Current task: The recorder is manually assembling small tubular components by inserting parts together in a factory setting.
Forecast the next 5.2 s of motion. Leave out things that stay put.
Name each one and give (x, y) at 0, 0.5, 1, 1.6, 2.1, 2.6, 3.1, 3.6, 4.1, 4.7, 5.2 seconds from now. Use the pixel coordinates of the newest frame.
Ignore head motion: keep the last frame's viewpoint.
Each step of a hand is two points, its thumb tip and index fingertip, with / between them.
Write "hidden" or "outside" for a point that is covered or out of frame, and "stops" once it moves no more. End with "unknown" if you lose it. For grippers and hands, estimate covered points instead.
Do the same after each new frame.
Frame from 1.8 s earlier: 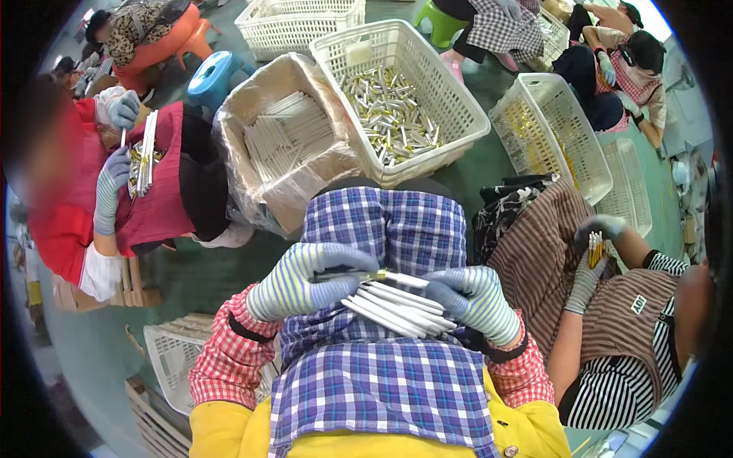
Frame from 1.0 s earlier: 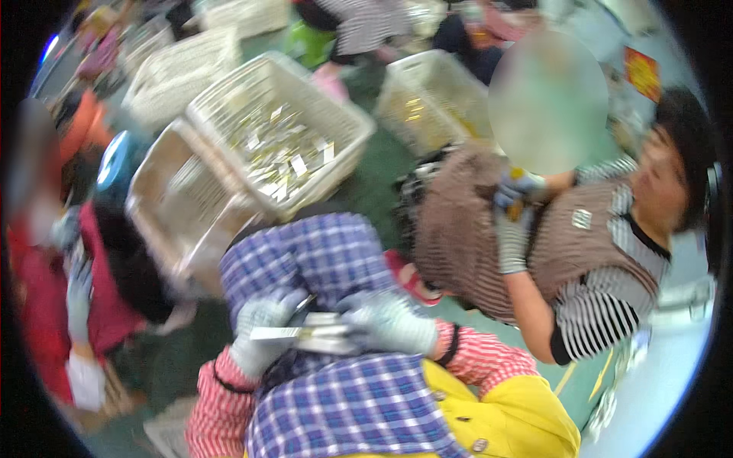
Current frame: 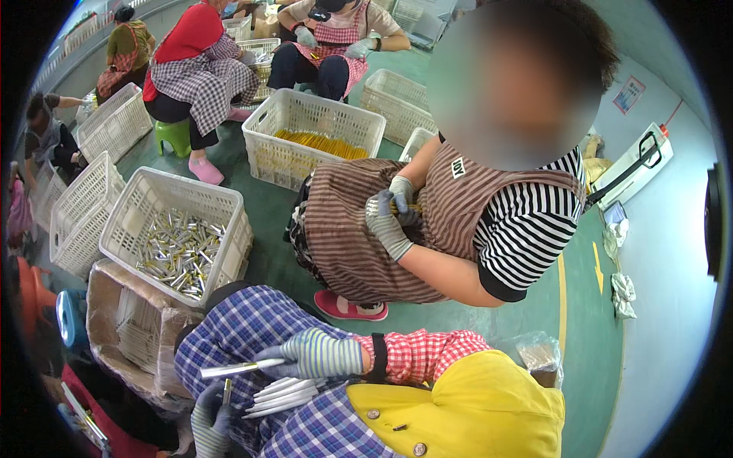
bunch of assembled silver and white tubes: (238, 369) (246, 389) (256, 400) (268, 414) (262, 402) (269, 341) (289, 351) (266, 328) (248, 316) (260, 298) (235, 307)
bunch of white tubes: (283, 395) (283, 395) (283, 395) (283, 395) (283, 395) (283, 395) (307, 391) (275, 383) (294, 367) (259, 363) (259, 363)
left hand: (229, 407)/(221, 385) (241, 410)/(244, 395) (245, 414)/(246, 399) (263, 419)/(260, 405) (237, 391)/(232, 378) (289, 415)/(279, 380) (299, 416)/(297, 385) (263, 409)/(255, 386) (294, 393)/(276, 361) (189, 279)/(182, 257) (194, 289)/(186, 264)
right hand: (277, 376)/(262, 361) (286, 384)/(269, 374) (298, 387)/(276, 381) (302, 398)/(286, 394) (303, 386)/(294, 379) (296, 360)/(292, 351) (315, 366)/(313, 359) (290, 357)/(284, 352) (271, 343)/(254, 327) (262, 329)/(252, 331) (244, 323)/(243, 327)

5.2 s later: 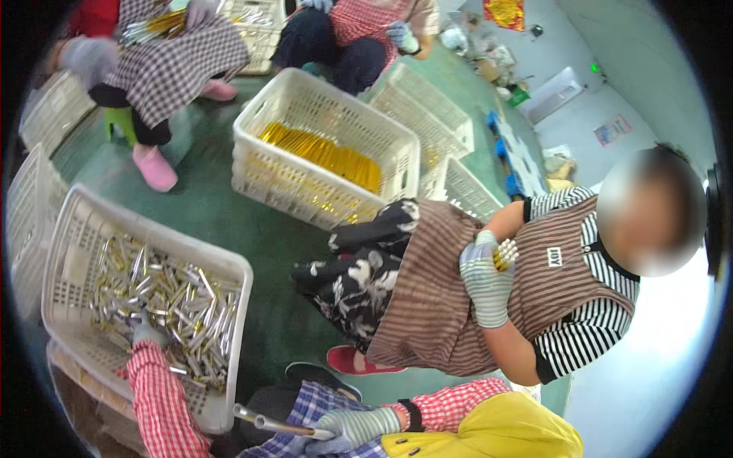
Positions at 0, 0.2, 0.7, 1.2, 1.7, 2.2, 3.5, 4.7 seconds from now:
bunch of assembled silver and white tubes: (281, 427) (233, 408) (255, 409) (280, 409) (317, 436) outside (362, 450) outside
handful of silver cones with gold tips: (151, 321) (169, 327) (162, 346) (148, 399) outside outside outside outside
left hand: (156, 329)/(141, 299) (198, 295)/(190, 265) (196, 310)/(191, 285) (177, 417)/(160, 382) outside outside outside outside
right hand: (315, 453)/(304, 450) (285, 444)/(279, 439) (276, 435)/(269, 432) (309, 432)/(303, 425) outside/(314, 452) outside outside (380, 444)/(363, 442)

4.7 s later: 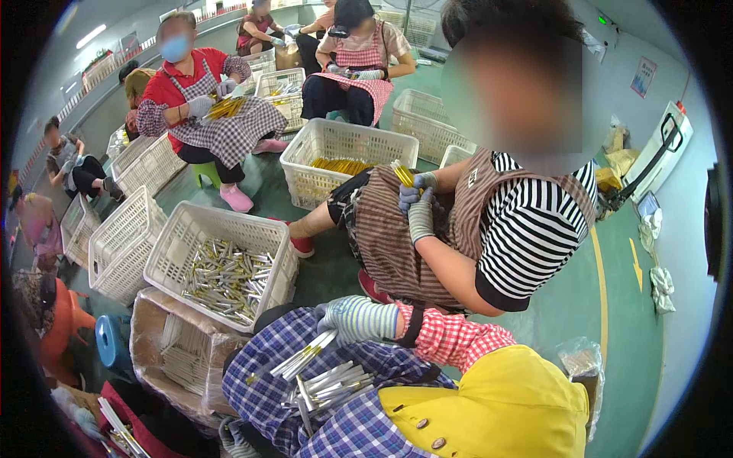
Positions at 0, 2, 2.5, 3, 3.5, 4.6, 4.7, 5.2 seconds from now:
bunch of assembled silver and white tubes: (304, 355) (321, 418) (320, 359) (320, 361) (290, 358) (277, 388) (273, 389) (296, 384)
left hand: (271, 308)/(264, 299) (319, 428)/(309, 413) (282, 401)/(274, 390) (291, 379)/(281, 367) (307, 392)/(301, 382) (272, 395)/(263, 384) (270, 400)/(262, 384) (281, 418)/(262, 398)
right hand: (340, 340)/(327, 333) (350, 411)/(313, 398) (344, 363)/(342, 352) (342, 374)/(339, 366) (329, 391)/(311, 381) (312, 390)/(283, 370) (310, 389)/(282, 368) (329, 377)/(309, 369)

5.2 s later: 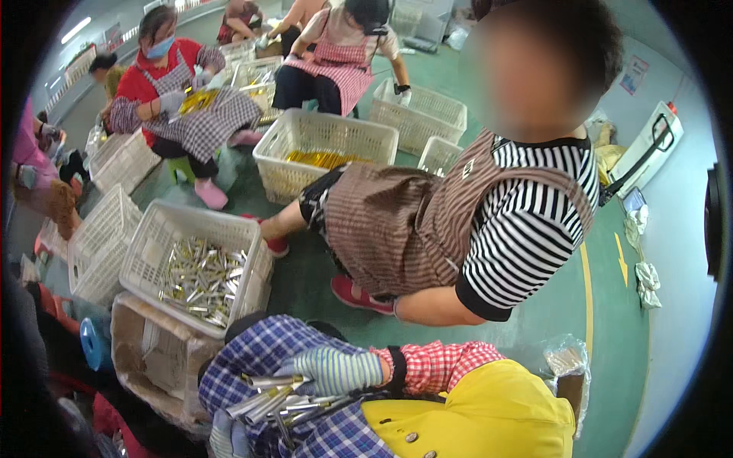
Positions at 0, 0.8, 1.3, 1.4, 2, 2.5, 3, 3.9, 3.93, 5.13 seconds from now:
bunch of assembled silver and white tubes: (266, 397) (280, 408) (283, 418) (285, 422) (301, 375) (299, 386) (302, 353) (322, 376) (325, 378) (308, 376)
left hand: (258, 429)/(235, 411) (254, 435)/(258, 426) (268, 438)/(270, 430) (273, 440)/(273, 429) (250, 413)/(243, 400) (282, 418)/(276, 400) (248, 410)/(243, 399) (274, 426)/(271, 415) (277, 429)/(274, 418) (304, 419)/(295, 405)
right hand: (298, 388)/(277, 381) (303, 405)/(299, 394) (308, 413)/(293, 402) (309, 416)/(290, 404) (331, 381)/(325, 367) (322, 392)/(318, 380) (328, 377)/(323, 374) (335, 389)/(326, 377) (339, 393)/(329, 379) (331, 391)/(325, 371)

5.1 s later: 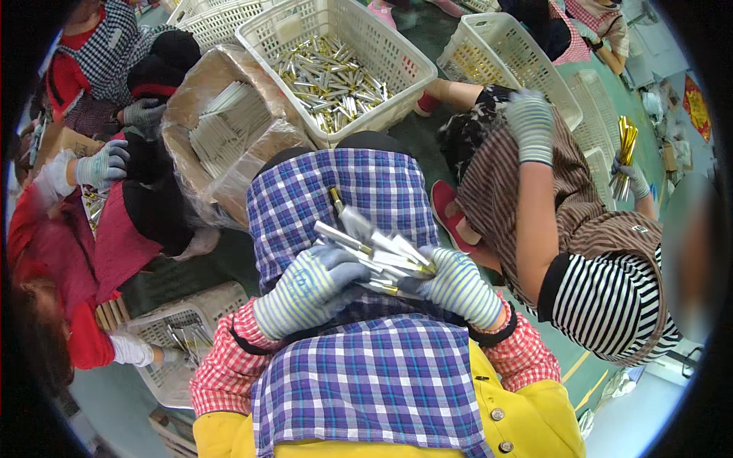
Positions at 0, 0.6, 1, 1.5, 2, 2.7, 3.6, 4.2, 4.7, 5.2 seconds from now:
bunch of assembled silver and white tubes: (389, 248) (451, 224) (416, 245) (406, 292) (409, 308) (374, 238) (417, 252) (591, 352) (667, 333) (620, 339)
left hand: (356, 294)/(364, 274) (301, 259)/(316, 246) (322, 291)/(330, 276) (334, 317)/(340, 304) (348, 317)/(354, 302) (327, 304)/(343, 291) (307, 287)/(324, 267) (309, 301)/(319, 282) (307, 293)/(316, 279) (310, 299)/(314, 287)
right hand: (402, 282)/(408, 256) (449, 275)/(446, 263) (434, 292)/(427, 265) (416, 311)/(412, 293) (423, 308)/(417, 291) (401, 268)/(408, 244) (430, 298)/(421, 266) (408, 302)/(404, 273) (407, 287)/(401, 268) (401, 293)/(397, 278)

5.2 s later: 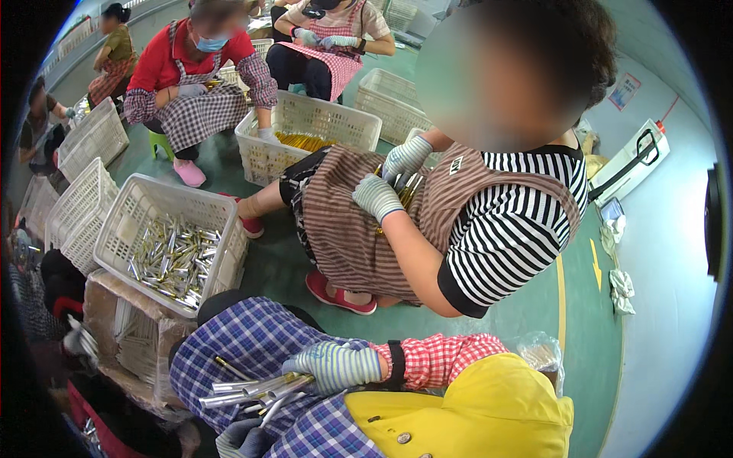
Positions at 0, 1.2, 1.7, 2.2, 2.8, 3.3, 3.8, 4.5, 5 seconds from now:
bunch of assembled silver and white tubes: (258, 390) (148, 433) (161, 418) hidden outside outside stops
silver cone with gold tip: hidden hidden hidden hidden hidden hidden hidden (256, 391) (234, 394)
white tube: hidden hidden hidden hidden hidden hidden (279, 373) (281, 366) (286, 359)
left hand: (260, 430)/(258, 420) (250, 396)/(233, 357) (206, 387)/(194, 374) outside outside outside outside (261, 400)/(256, 384) (232, 406)/(230, 385)
right hand: (303, 389)/(293, 381) (272, 389)/(242, 379) (203, 333)/(196, 355) (210, 297)/(216, 317) (210, 302)/(216, 314) (225, 319)/(229, 324) (285, 366)/(282, 357) (304, 365)/(307, 351) (305, 349)/(296, 352)

